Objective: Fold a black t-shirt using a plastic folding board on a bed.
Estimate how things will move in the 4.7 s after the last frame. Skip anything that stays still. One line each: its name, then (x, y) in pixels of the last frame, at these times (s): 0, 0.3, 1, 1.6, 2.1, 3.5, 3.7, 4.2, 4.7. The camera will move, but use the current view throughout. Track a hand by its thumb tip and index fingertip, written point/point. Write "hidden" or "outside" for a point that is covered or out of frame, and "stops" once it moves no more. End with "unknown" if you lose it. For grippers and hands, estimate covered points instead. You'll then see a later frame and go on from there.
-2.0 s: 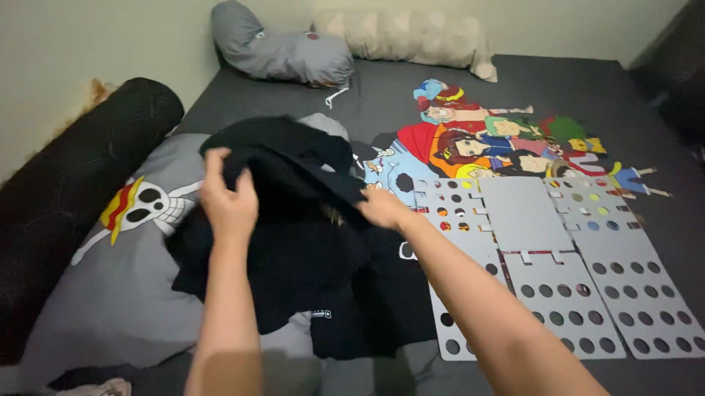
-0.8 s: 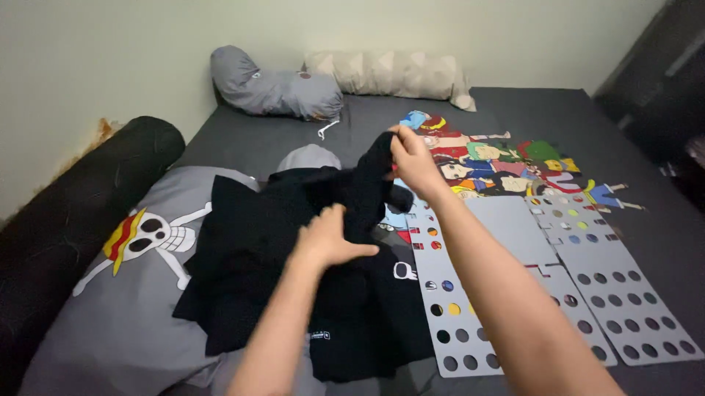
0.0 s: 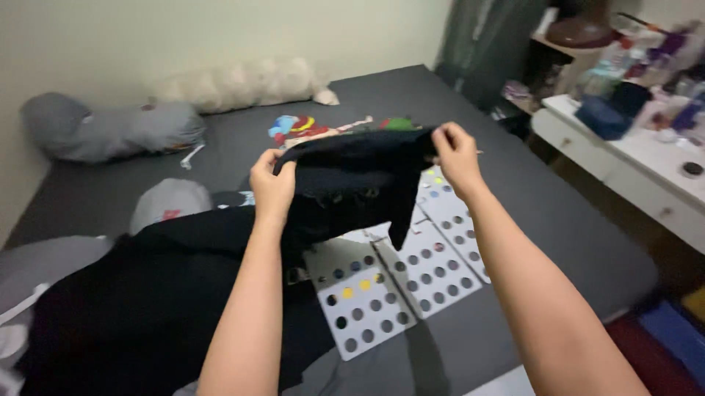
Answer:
black t-shirt with gold AJ logo: (352, 187) (411, 227) (420, 199) (440, 181) (448, 201) (420, 219) (417, 217) (425, 218) (435, 213)
left hand: (290, 157)/(292, 156) (374, 193)/(366, 197) (395, 143)/(385, 144) (383, 127)/(378, 124) (449, 212)/(449, 215) (415, 145)/(406, 146) (420, 147)/(412, 147) (368, 176)/(362, 175) (375, 207)/(369, 209)
right hand: (434, 131)/(432, 138) (474, 208)/(476, 208) (483, 191)/(475, 192) (517, 150)/(515, 136) (503, 141)/(495, 144) (431, 229)/(435, 221) (423, 245)/(429, 230) (470, 181)/(467, 182) (494, 158)/(489, 159)

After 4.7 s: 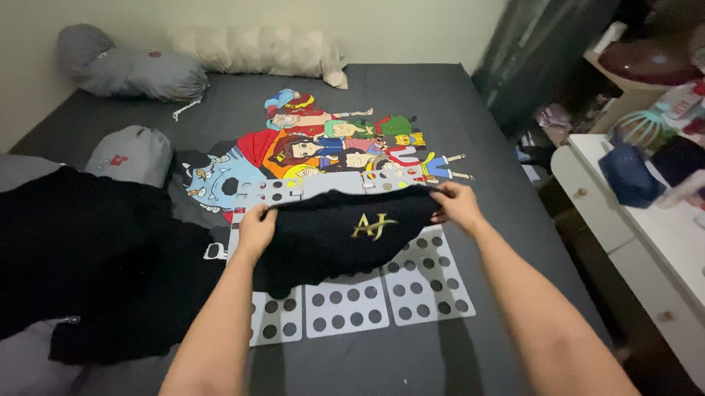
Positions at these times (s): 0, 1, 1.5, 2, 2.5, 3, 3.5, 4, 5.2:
black t-shirt with gold AJ logo: (342, 236) (329, 314) (339, 354) (362, 316) (351, 297) (355, 301) (350, 292) (348, 280) (332, 238)
left hand: (274, 210)/(272, 210) (110, 117)/(119, 116) (225, 216)/(223, 207) (271, 203)/(269, 198) (278, 233)/(267, 213) (295, 279)/(289, 263) (297, 250)/(289, 235) (293, 236)/(286, 234) (318, 207)/(307, 194)
right hand: (431, 193)/(429, 192) (577, 122)/(578, 119) (480, 225)/(481, 218) (467, 204)/(468, 199) (395, 237)/(403, 211) (406, 263)/(421, 249) (387, 236)/(394, 226) (400, 219)/(401, 222) (350, 211)/(356, 192)

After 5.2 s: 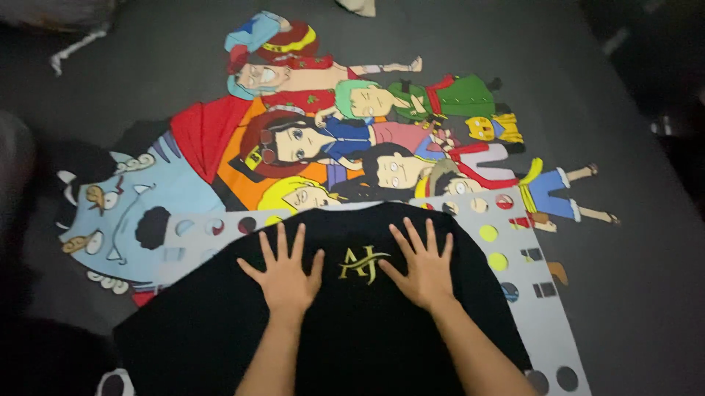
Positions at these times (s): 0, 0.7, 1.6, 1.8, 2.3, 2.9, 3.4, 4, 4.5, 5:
black t-shirt with gold AJ logo: (347, 324) (349, 324) (348, 358) (344, 359) (360, 345) (362, 355) (383, 391) outside outside outside
left hand: (321, 254)/(300, 225) (319, 258)/(295, 228) (452, 331)/(452, 295) (468, 337)/(462, 300) (496, 327)/(480, 284) (490, 323)/(472, 283) (285, 371)/(268, 336) (167, 393)/(145, 378) (124, 373)/(119, 347) (174, 345)/(168, 310)
right hand: (381, 266)/(392, 227) (380, 266)/(391, 225) (480, 347)/(491, 327) (487, 345)/(494, 328) (552, 255)/(553, 249) (504, 303)/(510, 270) (308, 390)/(299, 345) outside outside (251, 387)/(264, 347)

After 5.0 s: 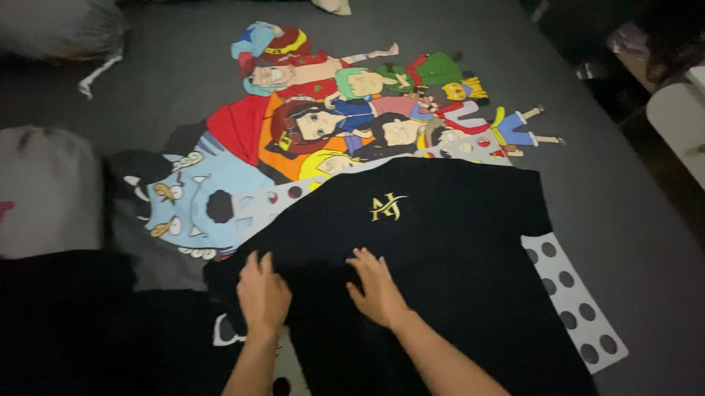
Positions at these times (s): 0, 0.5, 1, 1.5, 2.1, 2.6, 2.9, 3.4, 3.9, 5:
black t-shirt with gold AJ logo: (413, 291) (394, 266) (399, 253) (400, 265) (428, 302) (438, 324) (436, 322) (447, 329) (458, 344) (454, 359)
left hand: (273, 276)/(262, 253) (360, 228)/(338, 207) (366, 222)/(344, 202) (373, 231)/(351, 207) (400, 376)/(392, 333) outside outside outside outside outside
right hand: (347, 284)/(347, 258) (439, 216)/(447, 196) (446, 212)/(452, 187) (444, 211)/(452, 188) (471, 347)/(456, 307) outside/(498, 384) outside outside outside outside

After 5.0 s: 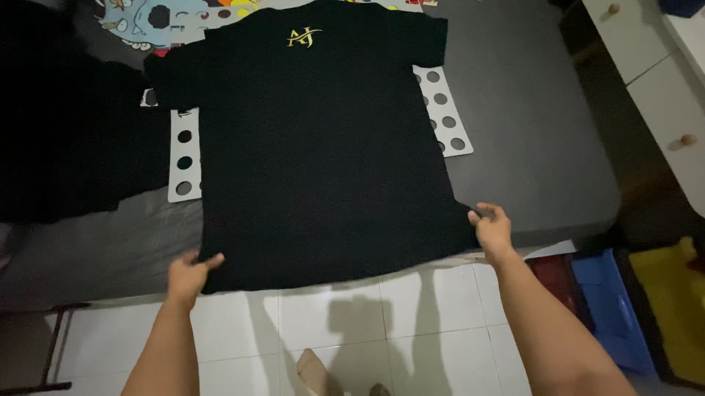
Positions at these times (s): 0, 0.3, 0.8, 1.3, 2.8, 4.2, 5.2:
black t-shirt with gold AJ logo: (317, 137) (316, 136) (315, 140) (315, 143) (291, 69) (303, 76) (302, 87)
left hand: (218, 255)/(204, 256) (234, 287)/(227, 283) (228, 288)/(211, 289) (193, 281)/(195, 273) (154, 81)/(165, 79) (180, 83)/(185, 79) (201, 163)/(206, 145)
right hand: (471, 212)/(478, 204) (464, 245)/(471, 236) (460, 250)/(455, 244) (480, 236)/(476, 224) (411, 46)/(407, 42) (409, 43)/(406, 41) (416, 130)/(414, 127)

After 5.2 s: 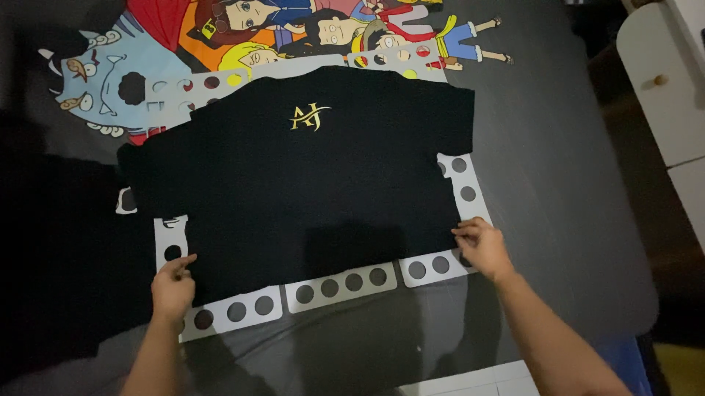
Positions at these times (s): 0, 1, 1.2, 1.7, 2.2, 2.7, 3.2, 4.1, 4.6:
black t-shirt with gold AJ logo: (316, 181) (325, 182) (328, 176) (334, 170) (339, 170) (321, 168) (323, 174) (318, 174) (305, 165)
left hand: (191, 286)/(195, 257) (232, 234)/(213, 210) (205, 217)/(181, 199) (190, 206)/(163, 212) (205, 203)/(188, 207) (216, 188)/(198, 167) (261, 183)/(244, 160) (321, 156)/(312, 130) (423, 145)/(433, 119)
right hand: (458, 238)/(454, 231) (383, 201)/(406, 168) (278, 202)/(285, 166) (151, 188)/(151, 176) (174, 180)/(168, 160) (219, 159)/(200, 137) (258, 161)/(244, 127) (321, 154)/(324, 131) (423, 159)/(438, 141)

